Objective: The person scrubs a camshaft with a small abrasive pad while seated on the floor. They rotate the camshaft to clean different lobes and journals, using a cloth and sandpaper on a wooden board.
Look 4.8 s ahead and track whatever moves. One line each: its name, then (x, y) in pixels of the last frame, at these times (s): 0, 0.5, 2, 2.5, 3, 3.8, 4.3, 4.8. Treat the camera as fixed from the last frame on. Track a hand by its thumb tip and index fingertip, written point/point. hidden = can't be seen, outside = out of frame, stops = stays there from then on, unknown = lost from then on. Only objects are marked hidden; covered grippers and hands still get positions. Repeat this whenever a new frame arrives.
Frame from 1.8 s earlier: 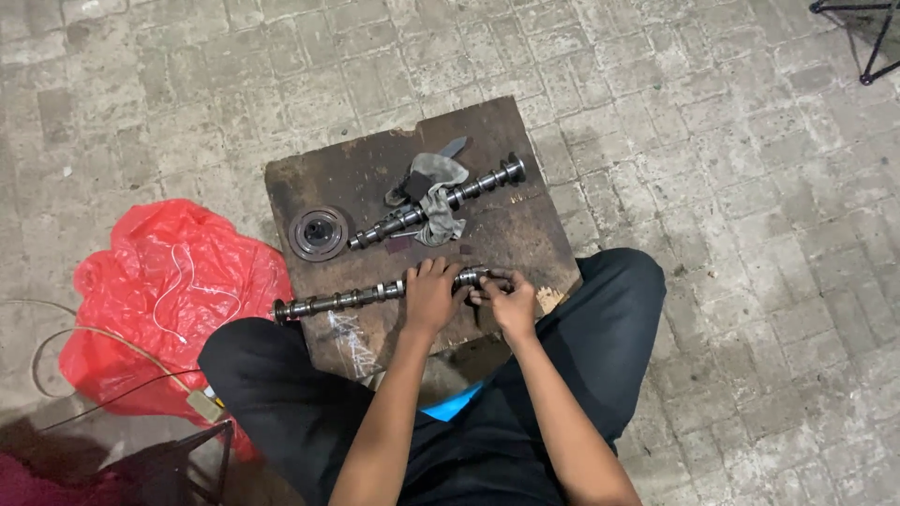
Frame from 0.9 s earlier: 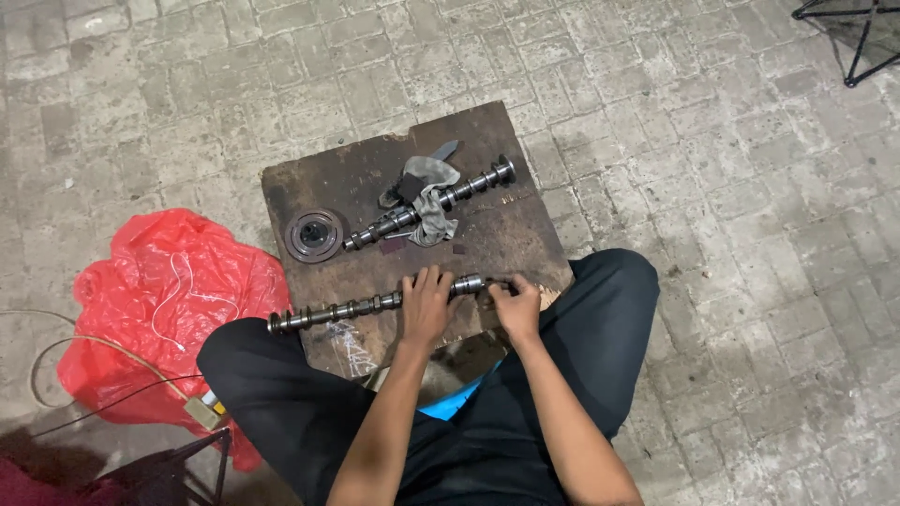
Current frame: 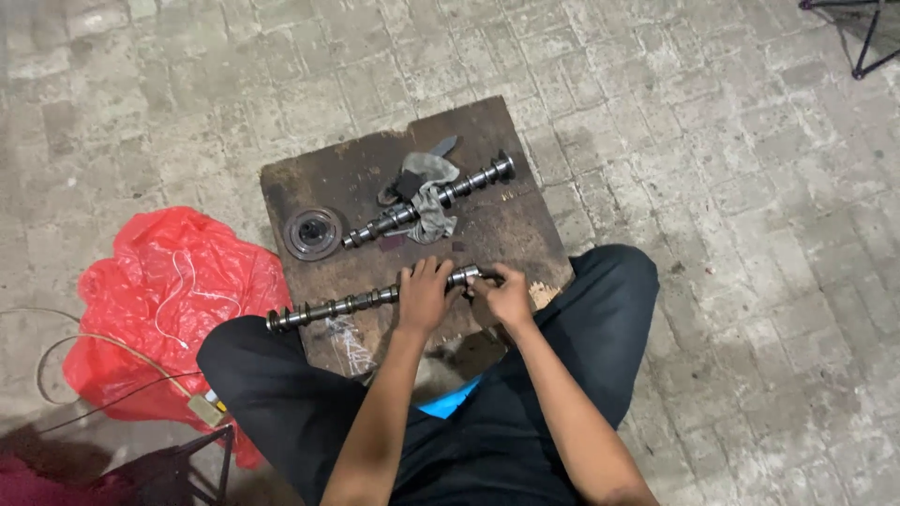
left hand: (459, 284)/(448, 272) (459, 286)/(450, 274) (446, 281)/(451, 271) (438, 274)/(448, 266) (456, 286)/(445, 280) stops
right hand: (468, 281)/(474, 276) (473, 270)/(478, 273) (466, 271)/(477, 265) (466, 262)/(477, 263) (462, 274)/(475, 278) (471, 264)/(486, 277) stops

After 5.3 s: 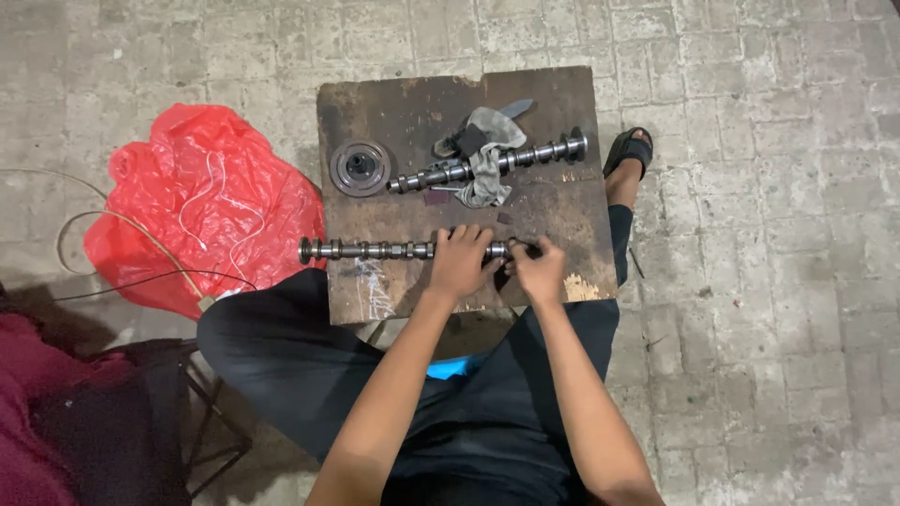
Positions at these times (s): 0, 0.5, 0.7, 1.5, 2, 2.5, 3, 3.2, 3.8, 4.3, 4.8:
small dark abrasive pad: (529, 250) (531, 253) (530, 251) (525, 256) (524, 252) (520, 246) (522, 246) (521, 239) (537, 257) (525, 253) (536, 267)

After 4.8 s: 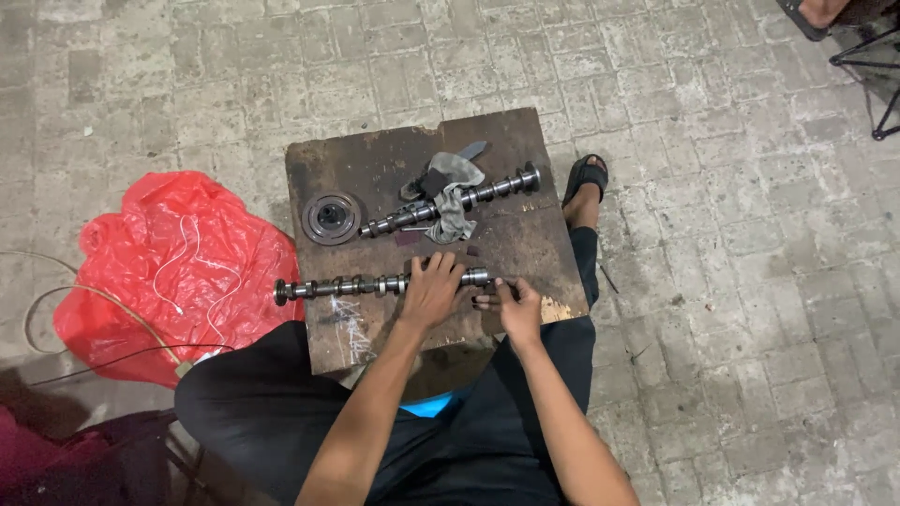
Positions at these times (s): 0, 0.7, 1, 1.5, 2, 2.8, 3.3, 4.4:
small dark abrasive pad: (508, 288) (506, 289) (498, 294) (500, 288) (496, 274) (492, 274) (495, 278) (491, 294)
left hand: (464, 287)/(456, 273) (463, 296)/(458, 285) (467, 295)/(458, 283) (467, 296)/(460, 282) (469, 293)/(460, 280) (469, 296)/(461, 283) (467, 300)/(462, 284) (472, 302)/(463, 290)
right hand: (491, 278)/(486, 284) (490, 280)/(494, 283) (486, 290)/(488, 292) (485, 283)/(484, 297) (485, 274)/(491, 277) (482, 266)/(488, 274) (473, 274)/(499, 273) (475, 324)/(485, 290)

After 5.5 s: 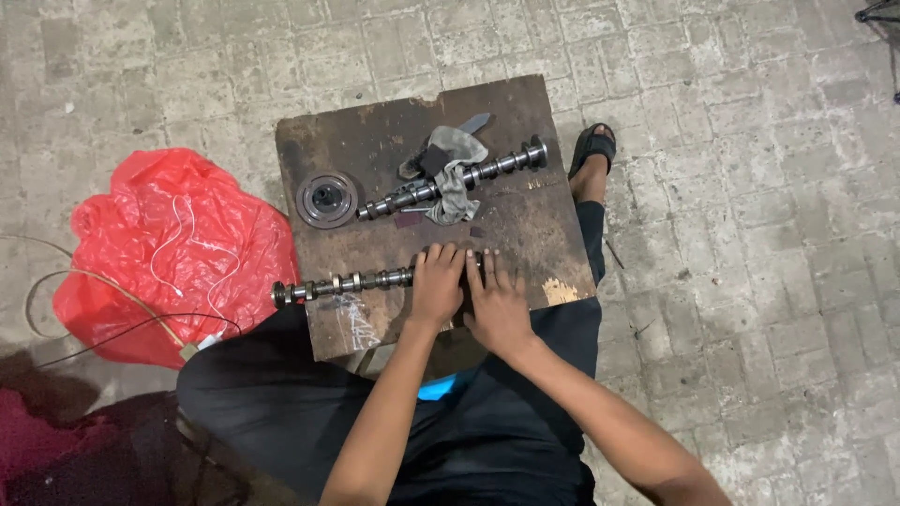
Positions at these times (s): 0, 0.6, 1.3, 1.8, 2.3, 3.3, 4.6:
small dark abrasive pad: (481, 261) (488, 267) (502, 272) (496, 268) (486, 267) (496, 261) (492, 252)
left hand: (453, 284)/(462, 258) (470, 279)/(461, 262) (473, 278)/(462, 266) (470, 276)/(460, 266) (467, 279)/(461, 264) (472, 276)/(465, 263) (474, 276)/(463, 259)
right hand: (466, 312)/(469, 251) (488, 272)/(485, 264) (491, 275)/(507, 263) (492, 271)/(498, 260) (481, 272)/(488, 263) (476, 261)/(492, 270) (479, 256)/(485, 255)

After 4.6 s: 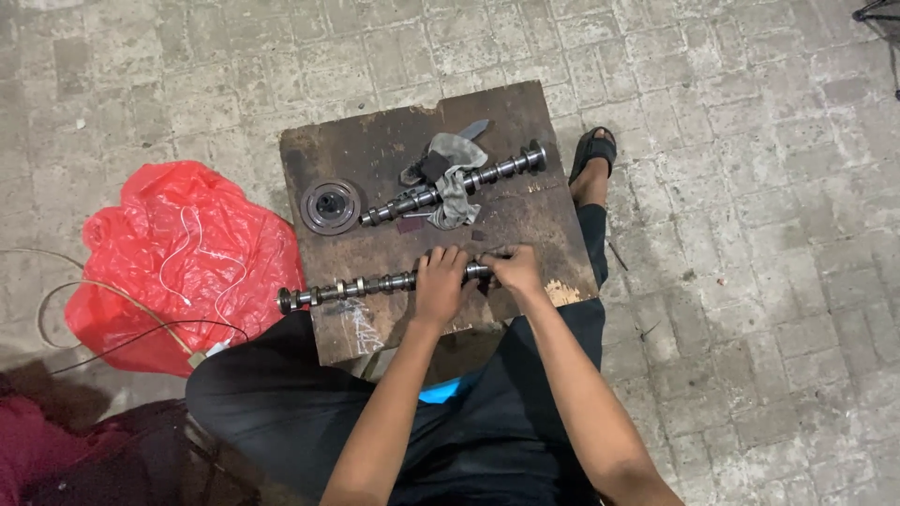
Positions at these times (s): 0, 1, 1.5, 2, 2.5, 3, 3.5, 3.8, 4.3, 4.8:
small dark abrasive pad: (495, 256) (502, 272) (490, 269) (483, 269) (485, 267) (483, 252) (475, 248) (480, 249) (480, 256) (489, 285)
right hand: (482, 259)/(488, 259) (484, 272)/(497, 266) (480, 269)/(481, 269) (479, 274)/(480, 270) (482, 267)/(489, 276) (479, 252)/(487, 259) (476, 262)/(482, 259) (476, 267)/(482, 263) (477, 261)/(489, 267) (482, 293)/(495, 274)

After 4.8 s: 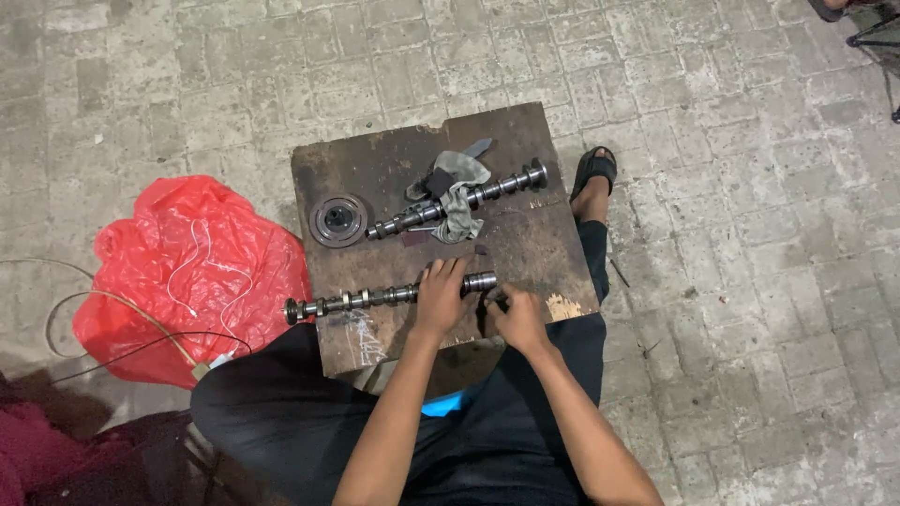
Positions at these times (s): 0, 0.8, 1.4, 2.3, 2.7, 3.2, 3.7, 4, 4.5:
small dark abrasive pad: (495, 298) (518, 289) (516, 290) (513, 290) (506, 290) stops
left hand: (467, 297)/(468, 263) (472, 291)/(472, 277) (462, 294)/(467, 283) stops
right hand: (488, 306)/(501, 287) (504, 293)/(522, 280) (512, 290)/(512, 303) (505, 293)/(506, 302) (490, 289)/(498, 297) (488, 291)/(497, 301) (494, 282)/(495, 297) (492, 283)/(498, 301) (488, 288)/(494, 291)

